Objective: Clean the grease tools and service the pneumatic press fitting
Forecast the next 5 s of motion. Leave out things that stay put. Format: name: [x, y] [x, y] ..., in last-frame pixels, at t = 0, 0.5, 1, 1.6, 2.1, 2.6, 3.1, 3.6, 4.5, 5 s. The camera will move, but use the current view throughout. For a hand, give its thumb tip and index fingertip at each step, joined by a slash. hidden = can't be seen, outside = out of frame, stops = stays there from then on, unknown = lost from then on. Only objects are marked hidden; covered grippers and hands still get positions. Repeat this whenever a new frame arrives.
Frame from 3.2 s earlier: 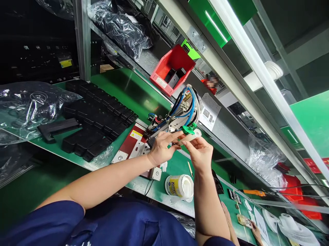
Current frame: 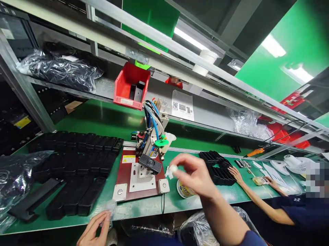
crumpled clear plastic scrap: [109, 208] [122, 202] [125, 200] [127, 197] [126, 197] [126, 195] [126, 189] [138, 190] [171, 171] [179, 213]
small white syringe piston: [173, 169] [174, 134] [173, 137] [169, 135] stops
white wiping tissue: [168, 174] [168, 174] [168, 174] [168, 174] [168, 174] [168, 174] [168, 174] [168, 174] [173, 182] [193, 202]
left hand: [111, 217]/[113, 212] [122, 213]/[123, 209] [123, 211]/[124, 207] [126, 207]/[127, 204] [126, 207]/[126, 204] [126, 205]/[127, 202] [126, 197]/[126, 196] [141, 196]/[134, 195] [177, 173]/[172, 169] [181, 210]/[181, 204]
right hand: [169, 170]/[168, 168] [175, 138]/[174, 135] [177, 140]/[170, 131] [180, 137]/[172, 135] [184, 138]/[171, 137] [183, 138]/[170, 138] [184, 141]/[169, 136] [186, 158]/[185, 147] [181, 181]/[177, 177] [207, 201]/[202, 194]

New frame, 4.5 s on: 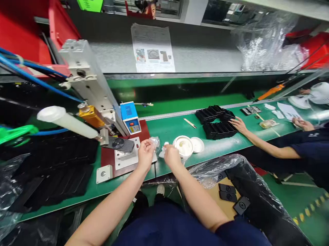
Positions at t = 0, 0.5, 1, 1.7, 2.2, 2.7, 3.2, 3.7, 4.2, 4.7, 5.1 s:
green syringe adapter cap: [15, 135] [15, 135] [15, 135] [15, 135] [15, 135] [15, 135] [15, 135] [15, 135] outside [26, 108] [42, 110]
crumpled clear plastic scrap: [154, 143] [169, 178] [185, 157] stops
white wiping tissue: [164, 150] [183, 166] [179, 182] [165, 170] [163, 155] [161, 146] stops
left hand: [156, 145]/[151, 142] [169, 176]/[168, 171] unknown
right hand: [167, 150]/[163, 147] [193, 166]/[187, 160] [185, 179]/[182, 177] [169, 167]/[168, 169] [167, 155]/[163, 152] [138, 126]/[133, 124] [133, 110]/[131, 109] outside unknown

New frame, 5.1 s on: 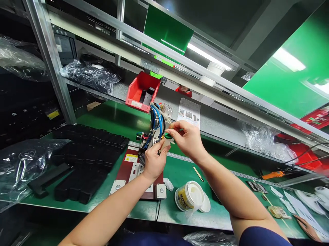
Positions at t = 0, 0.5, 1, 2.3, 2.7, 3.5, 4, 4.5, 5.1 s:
left hand: [169, 146]/[168, 141] [169, 145]/[168, 139] [168, 145]/[167, 138] [171, 142]/[170, 138] [171, 142]/[169, 136] [172, 141]/[168, 138] [171, 142]/[170, 145] [176, 144]/[171, 146] [173, 143]/[170, 147]
right hand: [167, 130]/[169, 131] [166, 133]/[167, 131] [162, 132]/[169, 131] [165, 133]/[168, 131] [166, 133]/[167, 131] [166, 134]/[166, 132] [166, 135]/[167, 133] [168, 134]/[168, 133] [171, 135]/[169, 134]

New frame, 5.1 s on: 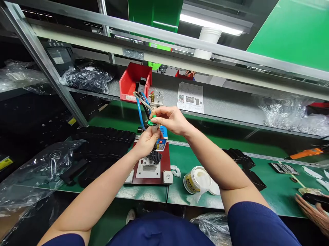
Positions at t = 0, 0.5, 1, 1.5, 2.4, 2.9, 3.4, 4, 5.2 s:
green syringe adapter cap: [152, 121] [152, 121] [151, 121] [151, 121] [154, 120] [156, 122] [157, 123] [159, 123] [153, 122]
left hand: [160, 129]/[160, 134] [160, 129]/[160, 136] [160, 129]/[160, 136] [160, 129]/[162, 134] [159, 129]/[164, 131] [160, 128]/[164, 132] [159, 128]/[165, 130] [163, 128]/[166, 133] [165, 128]/[167, 130]
right hand: [151, 121]/[151, 120] [151, 122]/[151, 121] [151, 123]/[151, 121] [151, 123]/[152, 120] [156, 115]/[162, 117] [157, 116]/[162, 119] [158, 115]/[163, 120] [160, 118]/[164, 120] [153, 124]/[158, 125]

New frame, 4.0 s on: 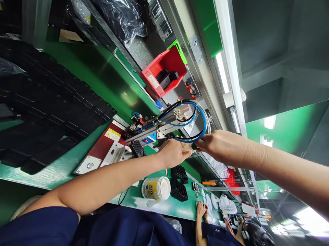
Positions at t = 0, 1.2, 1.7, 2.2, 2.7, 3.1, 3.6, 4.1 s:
green syringe adapter cap: [194, 146] [191, 143] [188, 144] [188, 146] [188, 149] [187, 150] stops
left hand: [192, 151]/[186, 154] [189, 150]/[184, 149] [184, 151]/[178, 152] [186, 151]/[181, 151] [184, 152]/[181, 156] [183, 152]/[182, 156] stops
right hand: [202, 145]/[202, 149] [190, 145]/[200, 152] [188, 148]/[189, 149] [191, 147]/[194, 149] [193, 148]/[195, 150] [195, 147]/[192, 151] [195, 151]/[193, 155] [192, 149]/[193, 158]

